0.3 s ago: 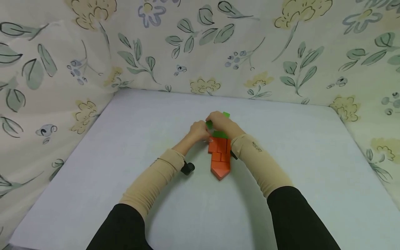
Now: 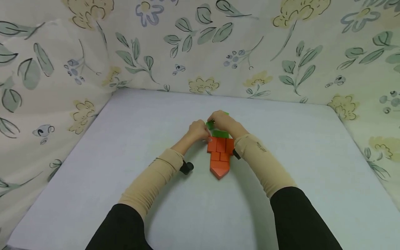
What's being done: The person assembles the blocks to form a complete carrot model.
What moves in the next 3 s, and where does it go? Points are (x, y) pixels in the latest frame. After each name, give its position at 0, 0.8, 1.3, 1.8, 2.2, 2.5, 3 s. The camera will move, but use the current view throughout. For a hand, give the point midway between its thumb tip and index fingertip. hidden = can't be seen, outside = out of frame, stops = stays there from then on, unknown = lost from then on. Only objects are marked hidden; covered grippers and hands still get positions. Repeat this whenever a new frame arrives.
small green square block: hidden hidden (223, 116) (222, 118) (226, 122) (231, 126) (230, 129)
right hand: (211, 123) (212, 126) (225, 115) (224, 117) (226, 121) (230, 126) (230, 131)

